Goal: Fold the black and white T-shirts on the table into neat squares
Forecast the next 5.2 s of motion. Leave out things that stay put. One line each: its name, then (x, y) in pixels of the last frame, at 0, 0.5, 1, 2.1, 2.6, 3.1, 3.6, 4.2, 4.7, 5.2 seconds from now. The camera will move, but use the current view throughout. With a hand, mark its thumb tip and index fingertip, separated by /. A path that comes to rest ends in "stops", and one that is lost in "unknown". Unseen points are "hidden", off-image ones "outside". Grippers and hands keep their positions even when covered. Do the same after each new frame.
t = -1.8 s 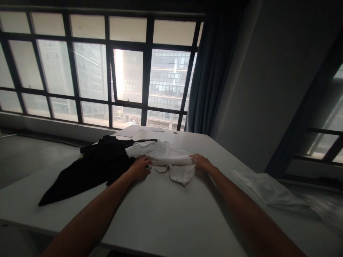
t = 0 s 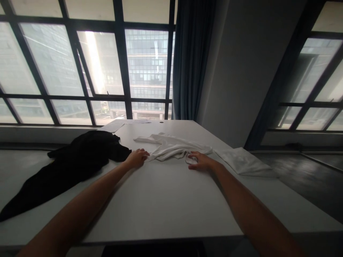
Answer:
white T-shirt: (170, 148) (164, 160) (165, 161) (170, 149) (163, 159) (163, 158) (165, 135) (159, 157) (155, 168) (166, 172)
left hand: (146, 160)/(146, 155) (135, 164)/(133, 163) (145, 165)/(144, 164) (126, 143)/(127, 148) (132, 166)/(131, 159) (136, 166)/(139, 162) (127, 133)/(127, 129) (127, 119)/(126, 112) (145, 162)/(143, 153) (149, 167)/(150, 157)
right hand: (189, 166)/(188, 157) (196, 142)/(197, 148) (197, 164)/(196, 162) (217, 138)/(214, 135) (195, 158)/(196, 155) (193, 159)/(188, 152) unknown

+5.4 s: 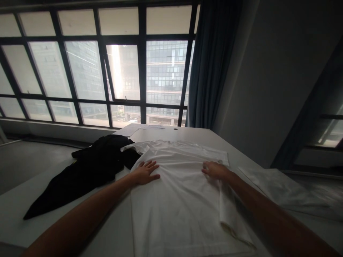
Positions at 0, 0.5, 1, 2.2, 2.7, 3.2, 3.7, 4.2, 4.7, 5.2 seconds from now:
white T-shirt: (180, 189) (180, 182) (181, 187) (179, 167) (174, 162) (171, 162) (168, 165) (173, 168) stops
left hand: (159, 175)/(159, 165) (173, 195)/(164, 180) (168, 167)/(168, 161) (153, 146)/(147, 142) (152, 143)/(150, 142) (145, 177)/(150, 167) (129, 189)/(137, 180) (136, 183)/(141, 186) (129, 185)/(139, 184) (129, 196)/(137, 195)
right hand: (201, 172)/(202, 167) (195, 172)/(193, 165) (186, 177)/(190, 169) (210, 157)/(214, 155) (198, 160)/(206, 158) (214, 176)/(212, 169) (229, 169)/(225, 170) (237, 181)/(234, 181) (231, 173)/(228, 173) (236, 167)/(233, 168)

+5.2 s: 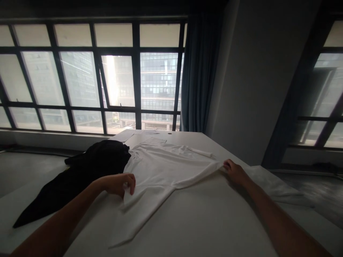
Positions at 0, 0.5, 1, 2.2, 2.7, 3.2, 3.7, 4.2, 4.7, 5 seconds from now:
white T-shirt: (165, 168) (166, 171) (170, 175) (177, 173) (175, 173) (174, 172) (174, 172) (173, 171) (178, 175) (178, 175)
left hand: (123, 197)/(131, 196) (122, 198)/(131, 197) (120, 195)/(121, 190) (127, 174)/(127, 174) (130, 178)/(129, 166) (119, 187)/(125, 172) (123, 188)/(125, 174) (123, 188)/(125, 174) (120, 195)/(127, 174) (130, 183)/(131, 169)
right hand: (223, 165)/(221, 166) (225, 176)/(221, 171) (238, 178)/(235, 178) unknown

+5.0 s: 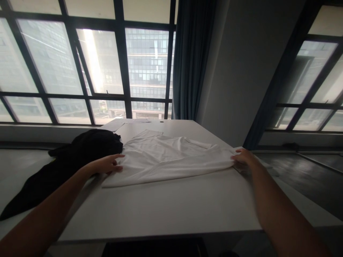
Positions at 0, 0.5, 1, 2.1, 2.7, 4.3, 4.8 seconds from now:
white T-shirt: (170, 159) (173, 164) (167, 162) (164, 163) (168, 164) (169, 167) (170, 166)
left hand: (123, 170)/(123, 157) (122, 184)/(128, 167) (130, 164)/(131, 157) (135, 180)/(141, 165) (140, 164)/(139, 164) (147, 166)/(147, 165) (143, 137)/(140, 135)
right hand: (232, 156)/(235, 154) (238, 155)/(237, 151) (158, 157)/(156, 157) (155, 151)/(158, 150) (204, 152)/(205, 151) (201, 143)/(203, 144) (193, 143)/(194, 143)

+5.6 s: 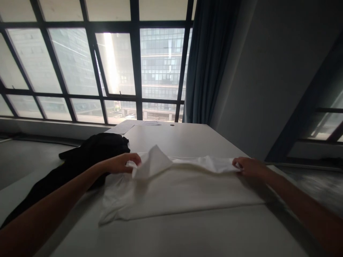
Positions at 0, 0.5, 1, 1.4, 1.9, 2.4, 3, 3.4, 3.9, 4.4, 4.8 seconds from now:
white T-shirt: (185, 186) (189, 186) (186, 186) (185, 187) (189, 185) (197, 175) (199, 172) (187, 162) (171, 158) (188, 175) (169, 179)
left hand: (138, 168)/(141, 162) (142, 201)/(143, 196) (131, 171)/(132, 176) (134, 200)/(142, 179) (154, 172)/(147, 163) (158, 159)/(157, 153) (168, 167)/(169, 160) (154, 147)/(156, 144) (178, 155)/(173, 152) (192, 168)/(193, 161) (170, 169)/(169, 159)
right hand: (239, 169)/(235, 166) (253, 172)/(246, 173) (258, 167)/(250, 165) (246, 170)/(248, 176) (255, 164)/(252, 160) (256, 163)/(258, 167) (249, 165)/(252, 166) (239, 167)/(240, 168) (215, 174)/(211, 171) (219, 172)/(216, 171) (217, 174)/(214, 172)

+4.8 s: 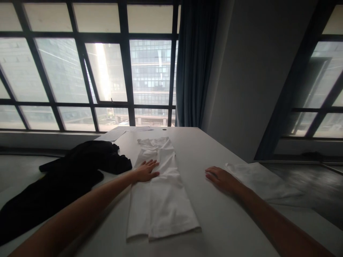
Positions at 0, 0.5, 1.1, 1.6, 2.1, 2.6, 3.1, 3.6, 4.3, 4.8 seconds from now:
white T-shirt: (160, 183) (161, 187) (160, 189) (157, 174) (160, 167) (155, 167) (157, 165) (157, 167) (157, 168) (157, 170)
left hand: (161, 173)/(160, 163) (154, 178)/(154, 169) (146, 176)/(146, 171) (154, 153)/(153, 148) (155, 158)/(155, 156) (149, 210)/(152, 193) (140, 182)/(142, 184) (143, 181)/(139, 183) (141, 192)/(145, 183) (142, 169)/(138, 179)
right hand: (206, 174)/(204, 173) (171, 178)/(169, 170) (165, 171)/(166, 163) (156, 155)/(158, 150) (159, 160)/(161, 159) (171, 192)/(170, 187) (177, 174)/(175, 174) (180, 173)/(181, 175) (184, 189)/(174, 181) (173, 172)/(177, 181)

